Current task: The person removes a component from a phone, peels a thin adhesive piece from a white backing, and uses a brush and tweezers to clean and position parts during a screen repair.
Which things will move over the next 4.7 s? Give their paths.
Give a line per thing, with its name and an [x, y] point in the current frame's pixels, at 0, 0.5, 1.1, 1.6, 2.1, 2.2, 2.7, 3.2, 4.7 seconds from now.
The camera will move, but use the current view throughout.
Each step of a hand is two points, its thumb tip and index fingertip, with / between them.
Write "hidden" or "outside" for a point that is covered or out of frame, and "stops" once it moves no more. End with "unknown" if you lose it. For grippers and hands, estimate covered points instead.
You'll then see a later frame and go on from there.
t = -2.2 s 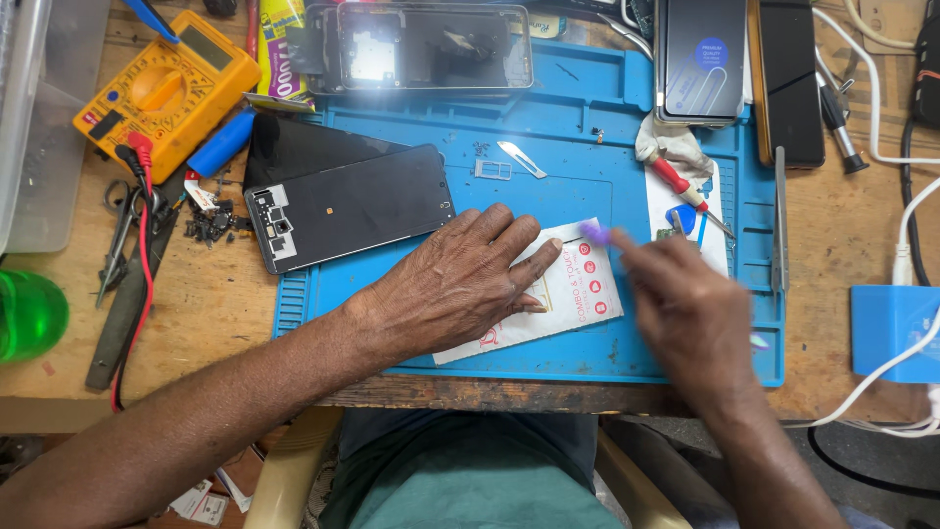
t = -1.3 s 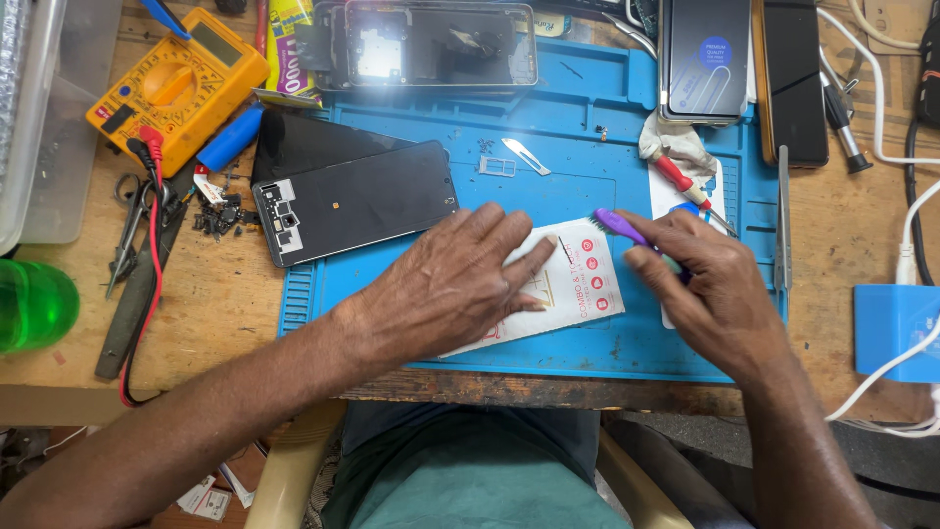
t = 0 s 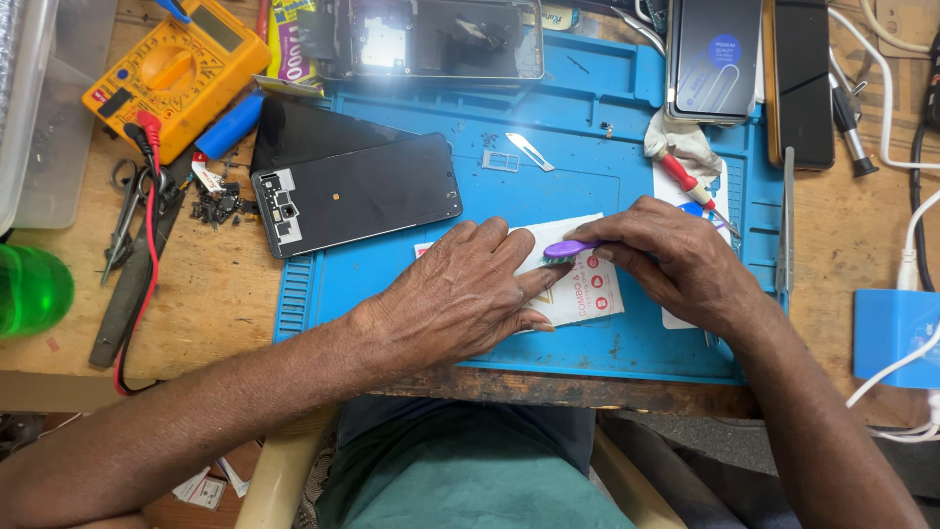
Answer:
purple toothbrush: [590, 245] [646, 249] [607, 266] [656, 230] [674, 250] [678, 249] [651, 246] [644, 248] [611, 246]
right hand: [602, 258]/[577, 233] [636, 253]/[627, 234] [638, 264]/[624, 258] [648, 248]/[641, 232] [630, 248]/[629, 195] [642, 249]/[650, 177] [643, 252]/[639, 220] [623, 257]/[612, 236] [602, 245]/[593, 228]

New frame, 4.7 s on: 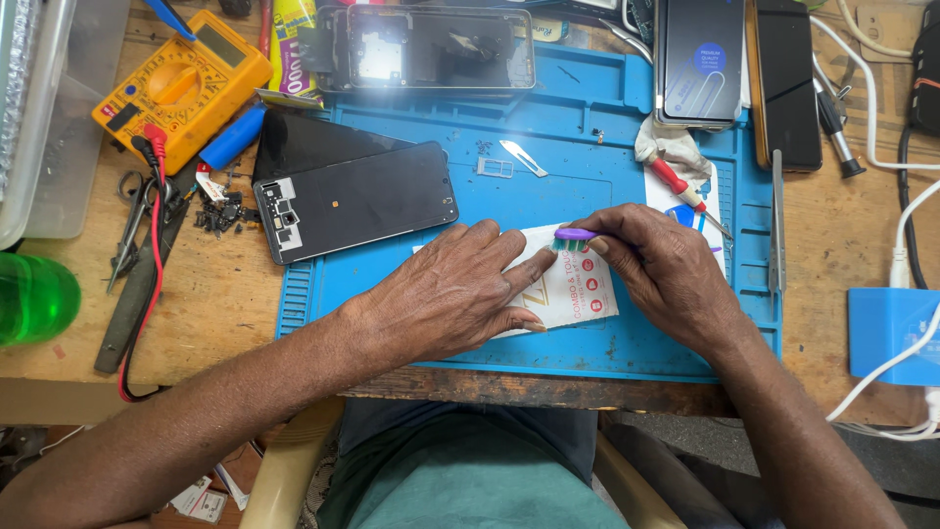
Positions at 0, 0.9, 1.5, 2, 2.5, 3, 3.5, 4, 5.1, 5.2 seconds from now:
purple toothbrush: [595, 237] [666, 230] [837, 275] stops
long metal scalpel: [777, 220] [777, 220] [777, 220] [777, 220] [777, 220] [777, 220] [767, 251] [729, 238] [689, 254] [684, 253]
left hand: [538, 335]/[546, 253] [537, 332]/[544, 254] [539, 332]/[551, 255] [503, 297]/[506, 283] outside [537, 288]/[538, 252] [527, 306]/[554, 251] [526, 309]/[546, 254] [533, 309]/[543, 253] [534, 308]/[542, 254]
right hand: [594, 246]/[584, 229] [651, 227]/[650, 214] [716, 273]/[725, 266] [752, 256]/[767, 235] [891, 215]/[900, 199] [839, 269]/[870, 240] [691, 256]/[727, 234] [637, 243]/[679, 223] [600, 256]/[632, 238] [600, 257]/[630, 239]

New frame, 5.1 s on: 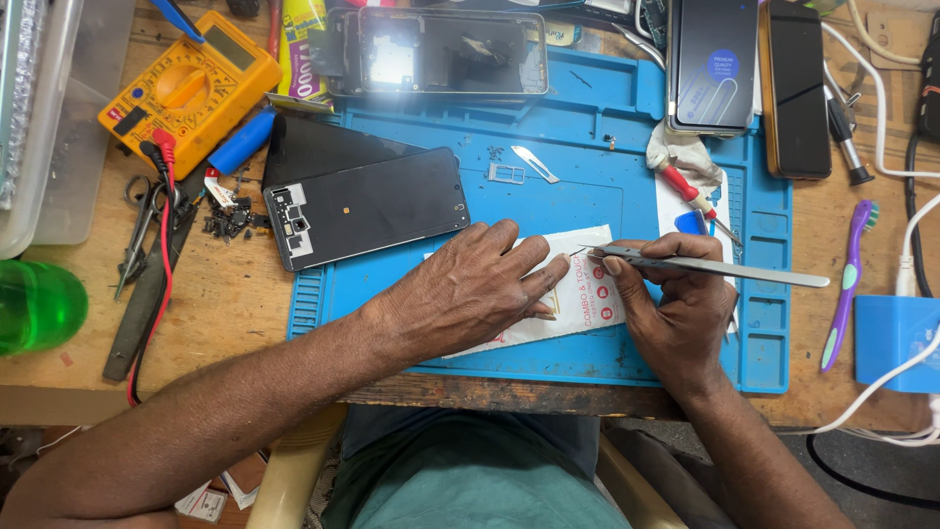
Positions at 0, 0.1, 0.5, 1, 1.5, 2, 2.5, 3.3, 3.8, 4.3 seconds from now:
long metal scalpel: [708, 266] [703, 265] [696, 263] [706, 270] [700, 242] [689, 244] [687, 244] [688, 225] [692, 211] [695, 212]
right hand: [614, 264]/[649, 247] [615, 265]/[647, 248] [611, 266]/[643, 249] [619, 266]/[641, 245] [616, 259]/[635, 237] [609, 262]/[624, 241] [609, 261]/[626, 241] [610, 251]/[628, 224] [616, 243]/[635, 217] [618, 242]/[637, 219]

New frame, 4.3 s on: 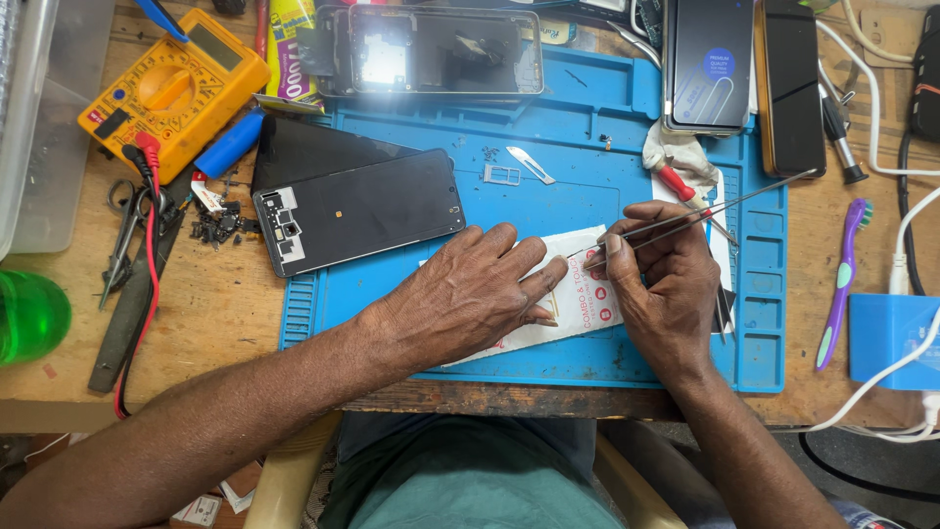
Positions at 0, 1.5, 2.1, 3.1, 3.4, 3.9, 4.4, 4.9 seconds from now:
long metal scalpel: [696, 213] [675, 280] [665, 273] [599, 330] [676, 247] [625, 293] [703, 201] [712, 190]
left hand: [549, 324]/[555, 267] [564, 345]/[560, 264] [565, 345]/[564, 263] [554, 332]/[556, 265] stops
right hand: [615, 241]/[635, 218] [597, 272]/[621, 254] [594, 273]/[614, 253] [571, 301]/[584, 273] [593, 266]/[617, 237] [579, 284]/[589, 263] [610, 247]/[632, 217] [629, 232]/[655, 203]

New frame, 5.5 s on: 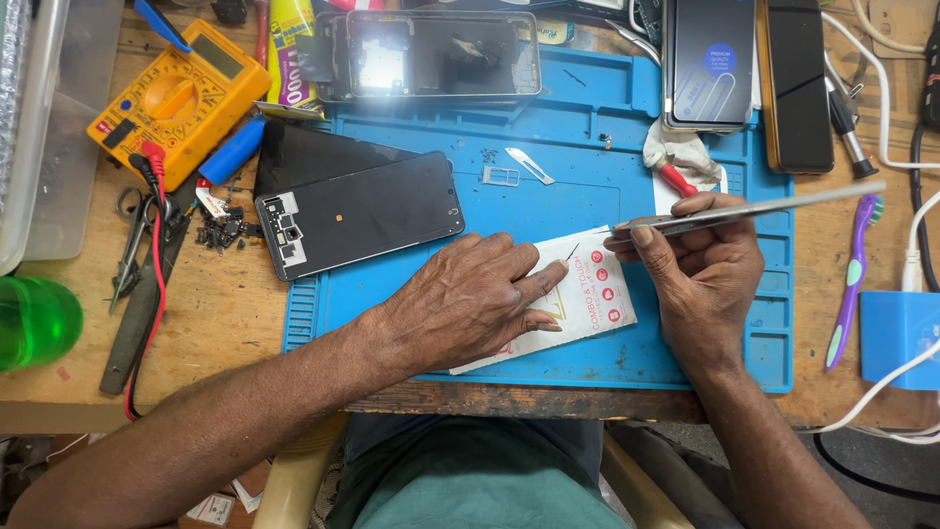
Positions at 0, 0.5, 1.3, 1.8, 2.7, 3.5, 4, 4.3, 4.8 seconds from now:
long metal scalpel: [742, 210] [706, 243] [701, 246] [699, 243] [700, 254] [722, 243] [720, 280] stops
tiny thin dark strip: [573, 251] [570, 252] [569, 254] [570, 254] [574, 252] [576, 269] stops
right hand: [647, 231]/[680, 207] [609, 256]/[633, 233] [608, 257]/[633, 235] [609, 255]/[634, 232] [608, 251]/[630, 233] [626, 239]/[646, 220] [629, 279]/[650, 258] stops

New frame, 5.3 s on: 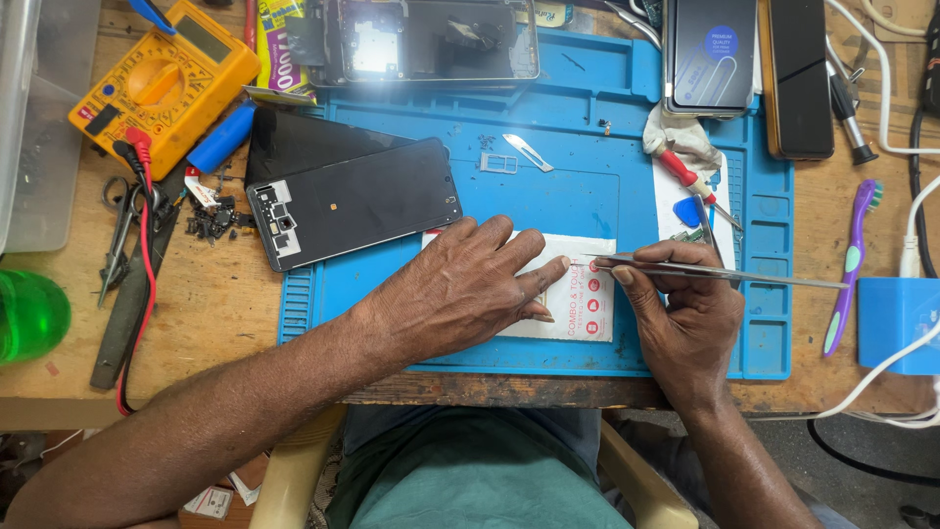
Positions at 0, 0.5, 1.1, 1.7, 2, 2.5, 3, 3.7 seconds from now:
long metal scalpel: [715, 272] [712, 271] [708, 269] [728, 273] [726, 271] [775, 264] [784, 125] [668, 196]
tiny thin dark strip: [577, 264] [575, 265] [575, 264] [571, 269] [572, 263] [559, 261] [578, 229] [609, 177]
left hand: [539, 318]/[558, 260] [540, 318]/[559, 260] [542, 317]/[560, 259] [545, 322]/[562, 273] [542, 320]/[558, 263] [539, 278]/[542, 259] [595, 195]/[582, 194] [602, 181]/[589, 177]
right hand: [625, 274]/[647, 254] [622, 275]/[642, 254] [621, 272]/[640, 253] [633, 271]/[658, 252] [633, 271]/[654, 252] [687, 252]/[685, 248] [711, 163]/[696, 160] [621, 189]/[628, 174]

